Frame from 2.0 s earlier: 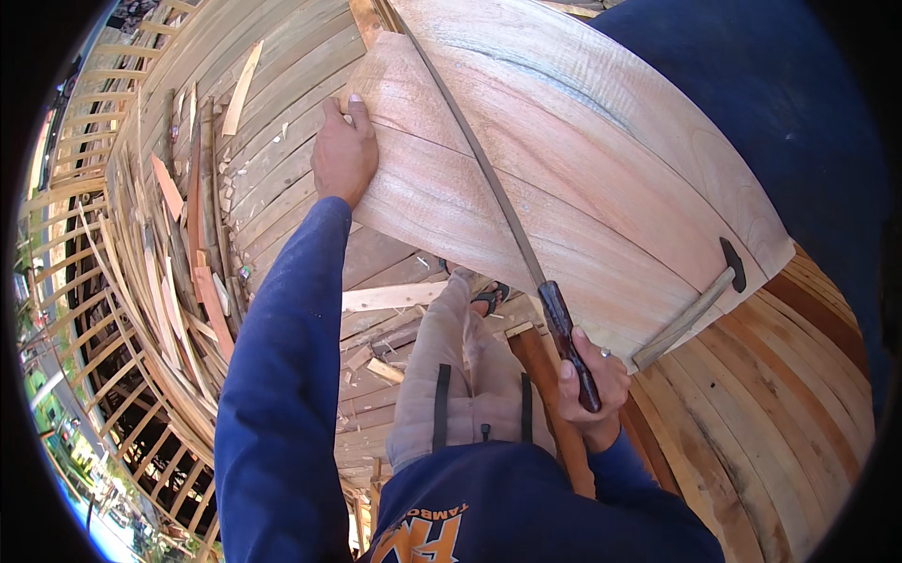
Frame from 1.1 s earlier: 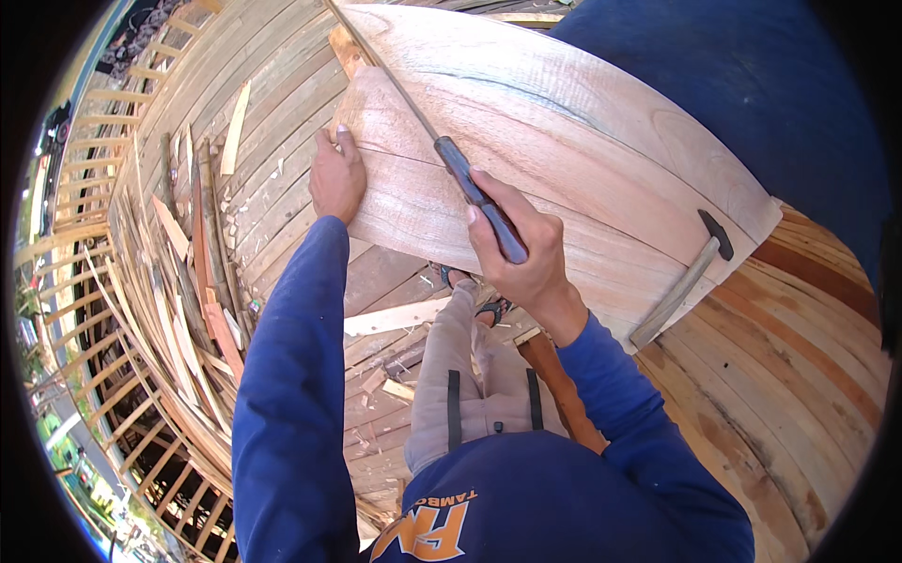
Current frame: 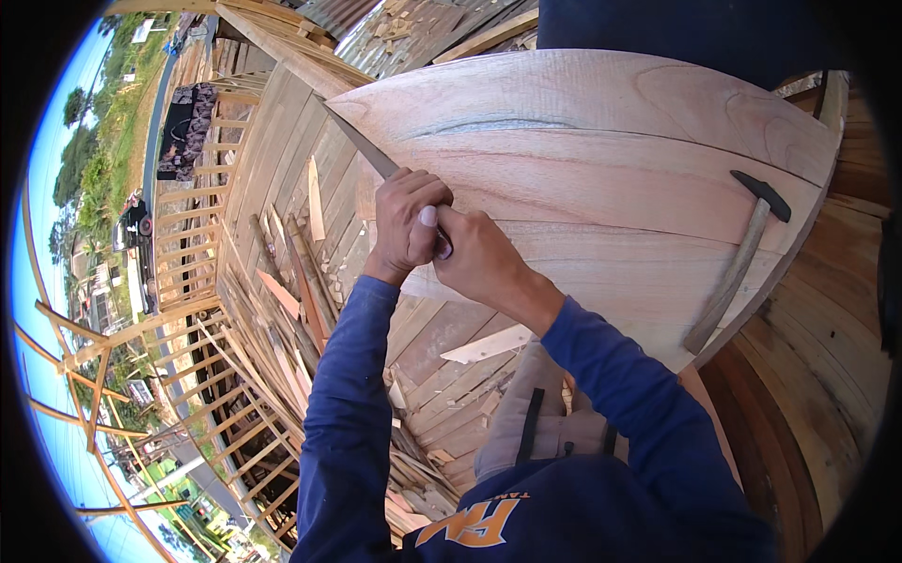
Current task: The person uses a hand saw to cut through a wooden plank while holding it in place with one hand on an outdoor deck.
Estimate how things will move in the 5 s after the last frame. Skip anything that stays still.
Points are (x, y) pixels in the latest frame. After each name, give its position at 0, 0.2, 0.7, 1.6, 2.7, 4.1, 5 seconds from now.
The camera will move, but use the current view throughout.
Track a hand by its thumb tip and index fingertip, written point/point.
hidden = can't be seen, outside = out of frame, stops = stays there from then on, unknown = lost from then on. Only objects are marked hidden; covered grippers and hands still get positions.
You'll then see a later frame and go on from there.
hand saw with dark handle: (381, 163) (458, 250) (400, 178) (506, 303) (411, 190) (441, 230) (489, 270)
left hand: (448, 212)/(439, 208) (569, 366)/(552, 336) (455, 236)/(453, 230) (616, 422)/(607, 397) (483, 267)/(477, 249) (529, 322)/(520, 298) (596, 396)/(589, 367)
right hand: (434, 243)/(441, 232) (537, 372)/(540, 357) (442, 273)/(447, 259) (584, 433)/(591, 416) (456, 297)/(460, 279) (506, 349)/(512, 328) (565, 403)/(571, 383)

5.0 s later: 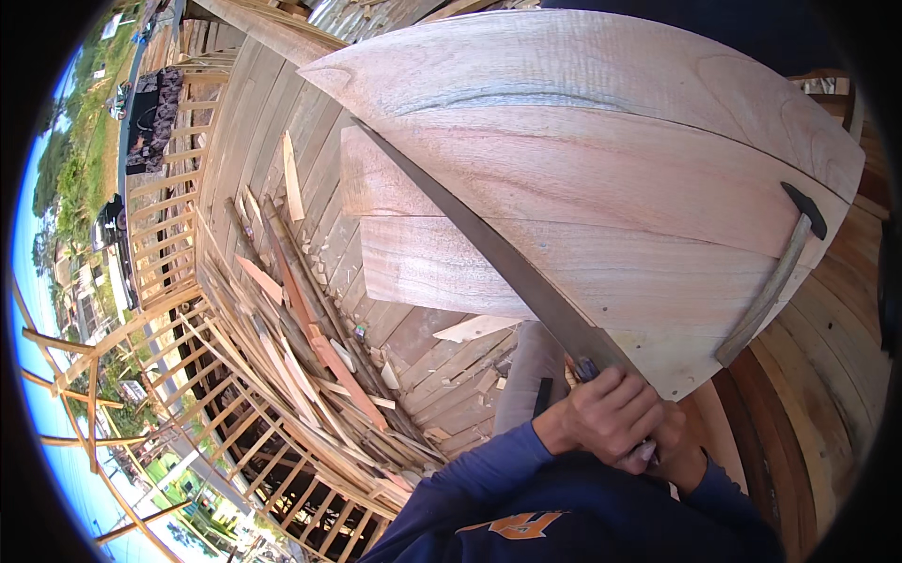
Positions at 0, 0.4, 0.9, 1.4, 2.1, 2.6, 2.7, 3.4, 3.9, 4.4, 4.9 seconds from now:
hand saw with dark handle: (514, 270) (472, 233) (299, 97) (360, 138) (269, 114) (415, 172) (321, 142) (291, 133) (349, 134) (528, 230) (576, 280)
left hand: (640, 424)/(632, 391) (597, 371)/(582, 332) (339, 125)/(391, 137) (437, 204)/(448, 192) (357, 112)/(380, 118) (558, 302)/(542, 273) (430, 181)/(445, 169) (379, 117)/(416, 115) (461, 160)/(473, 153) (665, 397)/(643, 378) (687, 441)/(664, 419)
right hand: (602, 425)/(611, 407) (566, 385)/(571, 359) (377, 182)/(383, 169) (443, 243)/(443, 224) (366, 151)/(369, 140) (536, 309)/(540, 290) (445, 215)/(444, 202) (400, 156)/(408, 147) (465, 205)/(463, 196) (623, 387)/(621, 366) (656, 423)/(655, 409)

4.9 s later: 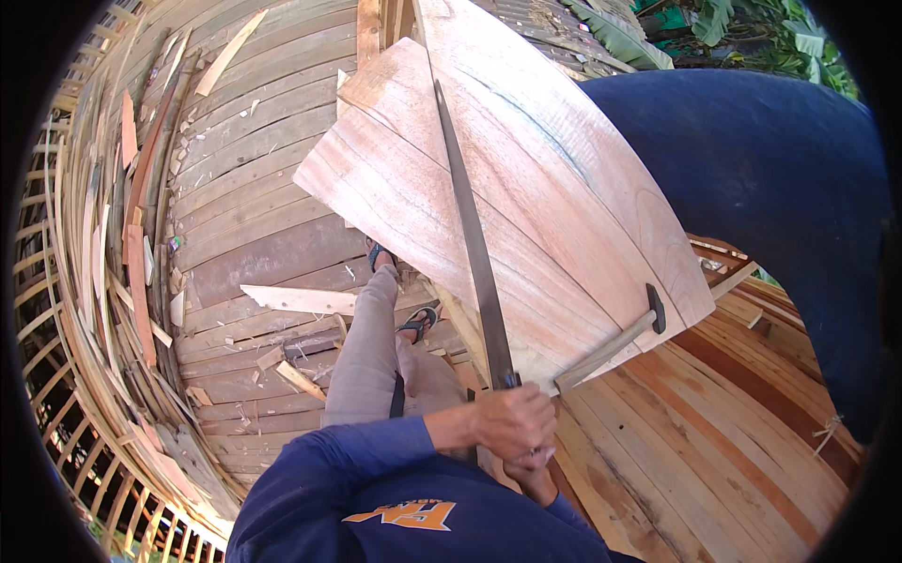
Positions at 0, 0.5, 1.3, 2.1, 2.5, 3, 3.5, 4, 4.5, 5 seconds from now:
hand saw with dark handle: (482, 274) (459, 88) (490, 255) (488, 302) (444, 24) (489, 249) (478, 251) (476, 71) (446, 1) (477, 174)
left hand: (551, 429)/(529, 409) (545, 188)/(513, 184) (592, 455)/(567, 425) (551, 458)/(538, 437) (508, 60)/(490, 97) (543, 399)/(529, 371) (537, 407)/(524, 383) (519, 142)/(494, 161) (494, 32)/(484, 79) (534, 290)/(511, 270)
right hand: (506, 420)/(508, 407) (487, 209)/(490, 201) (525, 443)/(543, 411) (508, 452)/(514, 447) (464, 115)/(467, 105) (493, 397)/(501, 384) (480, 413)/(493, 387) (468, 196)/(472, 180) (450, 105)/(448, 95) (477, 308)/(484, 280)

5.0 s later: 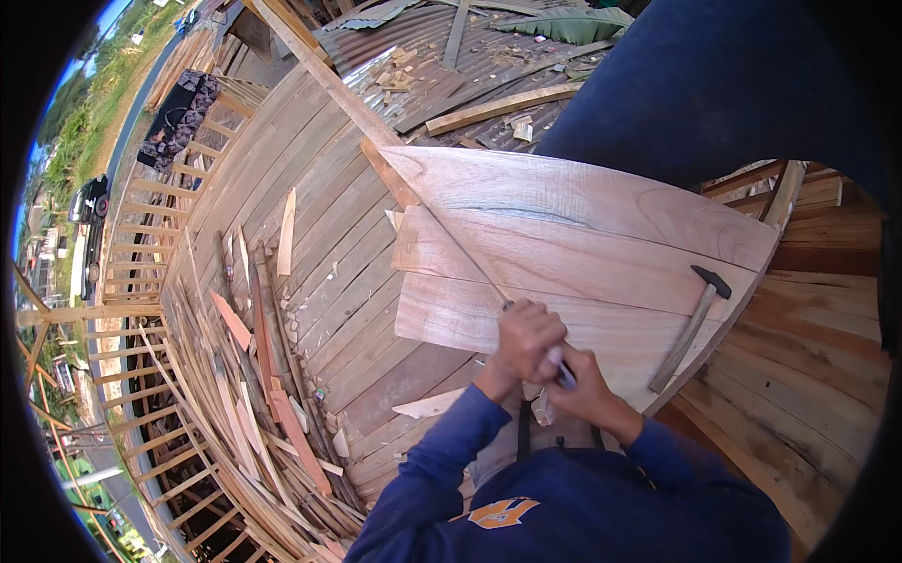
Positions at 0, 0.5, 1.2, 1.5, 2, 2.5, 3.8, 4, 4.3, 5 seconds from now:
hand saw with dark handle: (490, 284) (519, 321) (554, 347) (576, 377) (617, 414) (419, 386) hidden hidden hidden (300, 276)
left hand: (558, 342)/(545, 332) (607, 390)/(586, 376) (644, 420)/(633, 413) (657, 434)/(647, 425) (610, 478)/(612, 468) (442, 443)/(435, 444) (267, 319)/(274, 321) (228, 237)/(233, 237) (248, 202)/(251, 210) (293, 139)/(298, 143)
right hand: (537, 367)/(534, 346) (576, 410)/(575, 391) (610, 435)/(612, 422) (624, 447)/(626, 431) (657, 477)/(669, 449) (512, 440)/(488, 403) (330, 214)/(344, 218) (340, 202)/(348, 209) (330, 239)/(331, 242) (305, 285)/(302, 283)

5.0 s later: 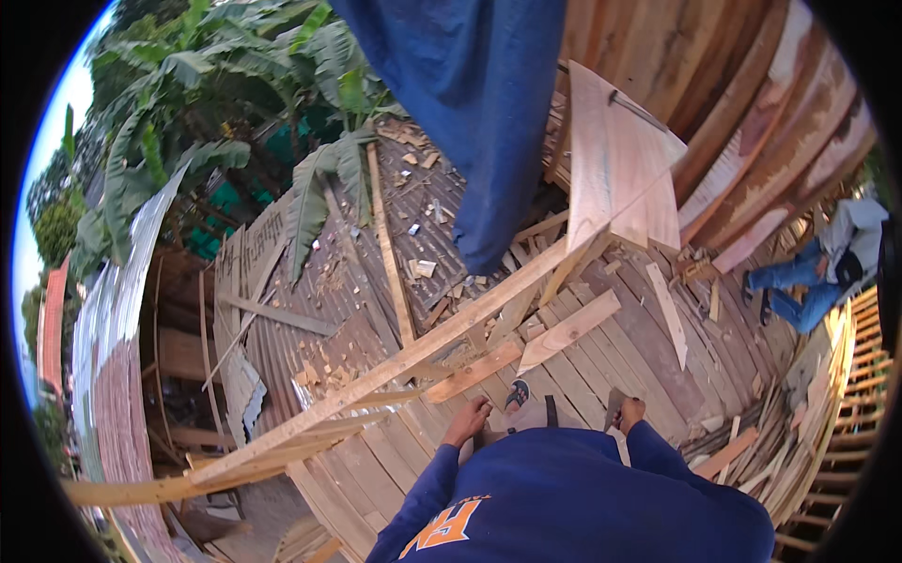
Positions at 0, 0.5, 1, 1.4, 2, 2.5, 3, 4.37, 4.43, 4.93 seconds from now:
hand saw with dark handle: (615, 408) (630, 361) (667, 273) (664, 220) (638, 199) (634, 214) (668, 225) (673, 224) (667, 222) (644, 204)
left hand: (489, 406)/(488, 407) (544, 363)/(548, 359) (619, 313)/(623, 289) (637, 264)/(631, 237) (620, 236)/(614, 219) (598, 222)/(602, 211) (604, 226)/(609, 207) (611, 225)/(616, 206) (611, 226)/(616, 207) (604, 222)/(612, 208)
right hand: (624, 400)/(623, 403) (603, 377)/(616, 371) (605, 295)/(652, 292) (591, 258)/(640, 246) (587, 229)/(627, 227) (596, 242)/(623, 241) (644, 264)/(665, 254) (641, 260)/(668, 251) (635, 256)/(662, 250) (613, 227)/(636, 228)

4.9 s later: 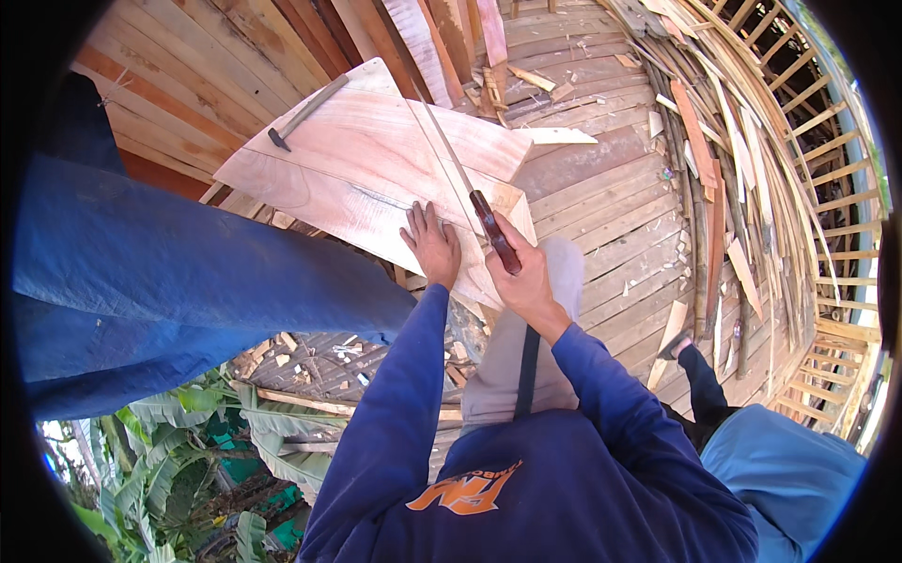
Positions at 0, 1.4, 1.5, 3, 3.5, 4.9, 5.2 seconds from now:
hand saw with dark handle: (467, 183) (439, 136) (438, 134) (440, 157) (438, 159) (433, 147) (426, 127)
left hand: (446, 223)/(428, 203) (489, 213)/(476, 193) (490, 211)/(476, 193) (483, 230)/(480, 226) (484, 240)/(450, 191) (489, 229)/(474, 201) (469, 194)/(458, 174)
right hand: (491, 253)/(498, 212) (448, 216)/(453, 204) (448, 216)/(453, 204) (446, 256)/(451, 242) (447, 259)/(462, 203) (447, 232)/(455, 200) (432, 193)/(438, 169)

